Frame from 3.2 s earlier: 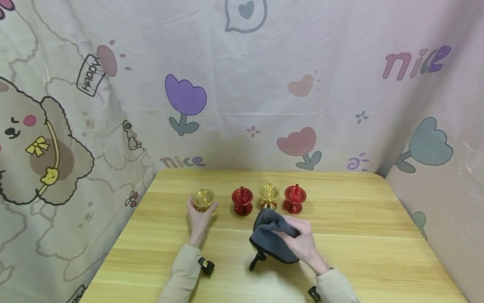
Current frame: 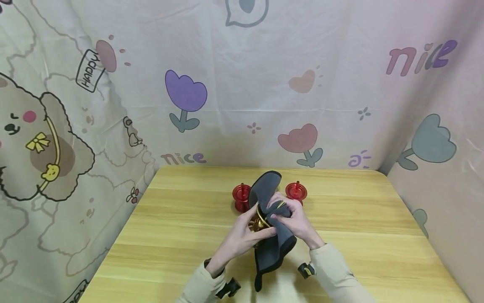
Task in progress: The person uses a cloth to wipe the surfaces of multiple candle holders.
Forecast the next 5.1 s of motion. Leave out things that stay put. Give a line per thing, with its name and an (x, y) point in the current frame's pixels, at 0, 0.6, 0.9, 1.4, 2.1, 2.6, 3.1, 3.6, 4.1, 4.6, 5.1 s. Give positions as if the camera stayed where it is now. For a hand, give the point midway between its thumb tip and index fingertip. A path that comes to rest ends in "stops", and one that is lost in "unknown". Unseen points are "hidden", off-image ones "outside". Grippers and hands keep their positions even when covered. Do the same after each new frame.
dark gray cloth: (273, 230) (274, 232) (274, 231) (275, 232) (277, 230) (278, 226) (277, 233) (273, 226) (278, 221) (281, 219) (282, 217)
right hand: (263, 214) (263, 213) (265, 215) (267, 211) (269, 215) (276, 208) (270, 225) (269, 225) (278, 219) (281, 214) (280, 210)

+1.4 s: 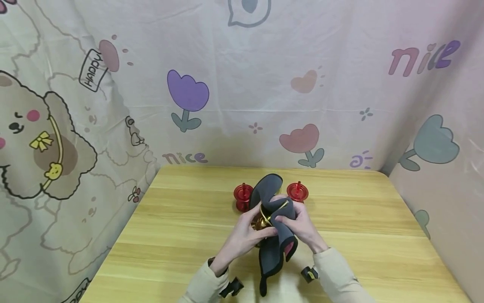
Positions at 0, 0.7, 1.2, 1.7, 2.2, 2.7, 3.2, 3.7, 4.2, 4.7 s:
dark gray cloth: (276, 231) (278, 230) (280, 226) (278, 233) (275, 226) (279, 221) (283, 219) stops
left hand: (273, 215) (273, 218) (272, 216) (266, 214) (265, 213) (267, 217) (266, 222) (265, 219) stops
right hand: (269, 211) (271, 214) (277, 208) (271, 225) (271, 225) (279, 219) (282, 214) (282, 210) (280, 211) (278, 210)

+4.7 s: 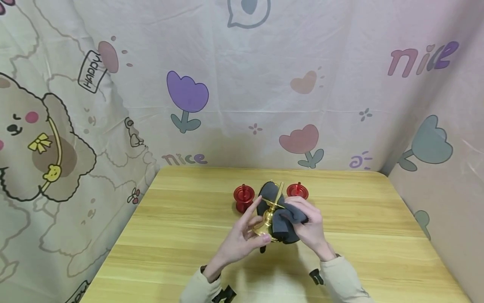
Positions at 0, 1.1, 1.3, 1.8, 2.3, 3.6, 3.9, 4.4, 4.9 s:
dark gray cloth: (284, 219) (282, 218) (282, 219) (281, 219) (281, 218) (285, 215) (281, 228) stops

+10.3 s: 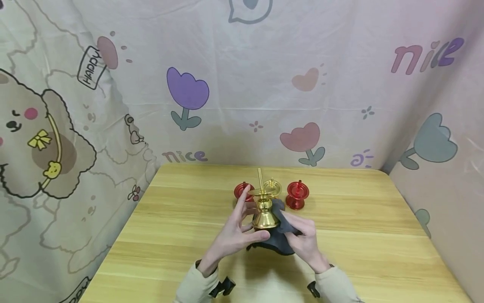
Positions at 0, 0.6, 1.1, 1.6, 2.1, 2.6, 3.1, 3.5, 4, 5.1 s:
gold candle holder: (265, 207) (268, 203) (266, 205) (264, 205) (262, 205) (262, 204) (262, 205) (265, 203) (264, 205) (255, 214)

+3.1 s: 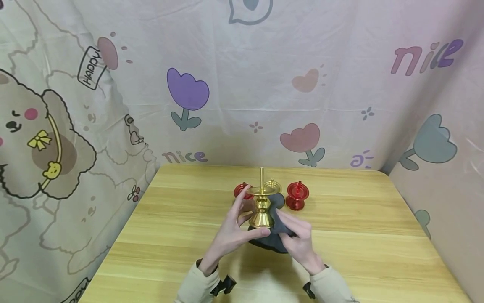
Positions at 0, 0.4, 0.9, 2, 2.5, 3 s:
gold candle holder: (262, 205) (265, 204) (264, 206) (255, 214) (242, 213) (219, 205)
dark gray cloth: (276, 231) (277, 233) (277, 233) (273, 228) (273, 235) (290, 233)
left hand: (255, 207) (253, 206) (253, 207) (249, 202) (235, 204) (214, 199)
right hand: (272, 219) (274, 218) (273, 219) (271, 225) (273, 228) (290, 221)

